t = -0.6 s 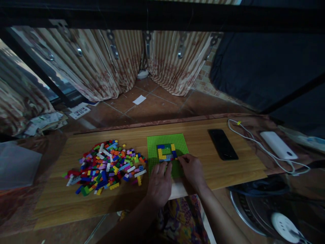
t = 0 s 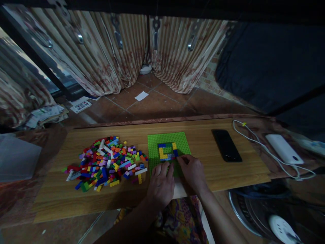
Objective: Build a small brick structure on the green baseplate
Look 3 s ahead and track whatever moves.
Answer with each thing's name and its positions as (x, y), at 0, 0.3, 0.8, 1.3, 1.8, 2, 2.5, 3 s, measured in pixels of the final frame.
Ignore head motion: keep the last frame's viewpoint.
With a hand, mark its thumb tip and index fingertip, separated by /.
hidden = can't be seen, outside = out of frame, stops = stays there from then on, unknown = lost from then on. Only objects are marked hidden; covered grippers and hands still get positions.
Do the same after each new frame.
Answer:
left hand: (172, 177)/(174, 165) (172, 178)/(174, 165) (172, 178)/(174, 165) (174, 177)/(176, 160) (175, 174)/(176, 160) (174, 171)/(175, 160) (164, 193)/(170, 179) (161, 195)/(169, 184)
right hand: (180, 157)/(179, 160) (179, 159)/(179, 159) (178, 159)/(178, 160) (179, 157)/(177, 160) (177, 158)/(177, 161) (176, 157)/(177, 160) (196, 172)/(193, 172) (171, 166)/(166, 162)

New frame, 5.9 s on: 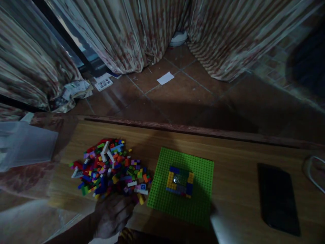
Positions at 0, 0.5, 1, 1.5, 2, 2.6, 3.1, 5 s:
green baseplate with brick structure: (182, 184) (182, 184) (182, 184) (180, 183) (184, 191) (186, 195) stops
orange brick: (145, 178) (145, 178) (145, 178) (145, 178) (145, 178) (142, 175) (127, 208) hidden
left hand: (127, 212)/(137, 205) (128, 212)/(136, 208) (128, 210)/(136, 205) (125, 213)/(132, 209) (125, 223)/(129, 220) (101, 204)/(98, 193) (108, 224)/(107, 207) outside

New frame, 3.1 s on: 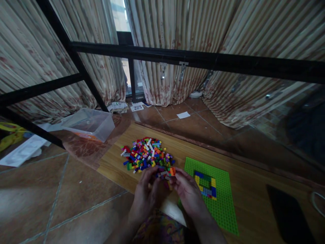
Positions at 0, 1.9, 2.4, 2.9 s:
left hand: (158, 180)/(159, 170) outside outside/(186, 243) (179, 236)/(180, 228)

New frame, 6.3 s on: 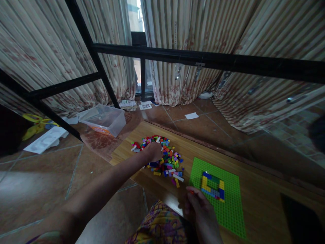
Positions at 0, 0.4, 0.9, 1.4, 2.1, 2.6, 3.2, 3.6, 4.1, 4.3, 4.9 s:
orange brick: (191, 192) (188, 189) (184, 185) hidden hidden hidden hidden hidden hidden hidden hidden
small pink brick: hidden hidden hidden hidden hidden (161, 164) (183, 180) (189, 190) (188, 196) (186, 194) (188, 181)
left hand: (162, 153)/(160, 155) (156, 149)/(157, 151) (136, 165)/(137, 164) (147, 157)/(150, 151) (130, 158)/(134, 147) (160, 168)/(162, 160) (184, 186)/(188, 183) (190, 193)/(192, 190) (186, 199)/(193, 195) (187, 200)/(191, 196) (158, 154)/(159, 155)
right hand: (189, 192)/(186, 190) (189, 198)/(185, 196) (179, 186)/(178, 181) (168, 164)/(165, 159) (155, 153)/(154, 153) (164, 164)/(160, 163) (184, 184)/(182, 180) (194, 188)/(187, 186) (194, 194)/(190, 192) (193, 193)/(190, 189) (192, 176)/(188, 179)

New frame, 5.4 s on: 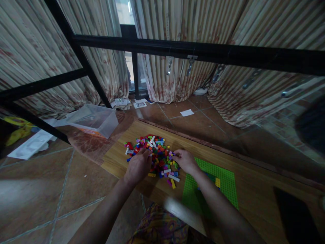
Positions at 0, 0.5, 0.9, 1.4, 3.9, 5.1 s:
clear plastic box with orange label: (94, 121) (94, 121) (94, 121) (94, 121) (89, 120) (105, 125)
small pink brick: (172, 155) (170, 167) (171, 175) (171, 176) (95, 136) (95, 136)
left hand: (150, 157)/(153, 156) (170, 165)/(172, 167) (174, 172)/(172, 173) (172, 172)/(172, 174) (107, 133)/(110, 128) (109, 132)/(108, 133)
right hand: (172, 157)/(171, 157) (170, 169)/(167, 169) (173, 171)/(170, 174) (174, 172)/(170, 175) unknown

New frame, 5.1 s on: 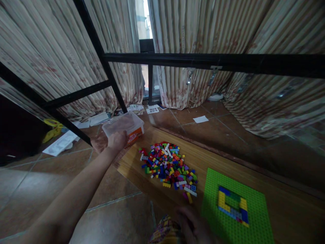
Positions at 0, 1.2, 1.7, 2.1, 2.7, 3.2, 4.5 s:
magenta brick: hidden hidden (176, 180) (191, 197) (197, 217) (185, 186) hidden
left hand: (127, 136)/(125, 137) (154, 146)/(153, 147) (181, 187)/(185, 191) (181, 192)/(184, 201) (163, 163)/(167, 161) (155, 181)/(158, 177) (148, 177)/(148, 167)
right hand: (179, 212)/(174, 212) (184, 206)/(178, 206) (179, 187)/(175, 177) (195, 191)/(187, 198) (193, 198)/(189, 211) (187, 181)/(183, 185) (168, 171)/(169, 171)

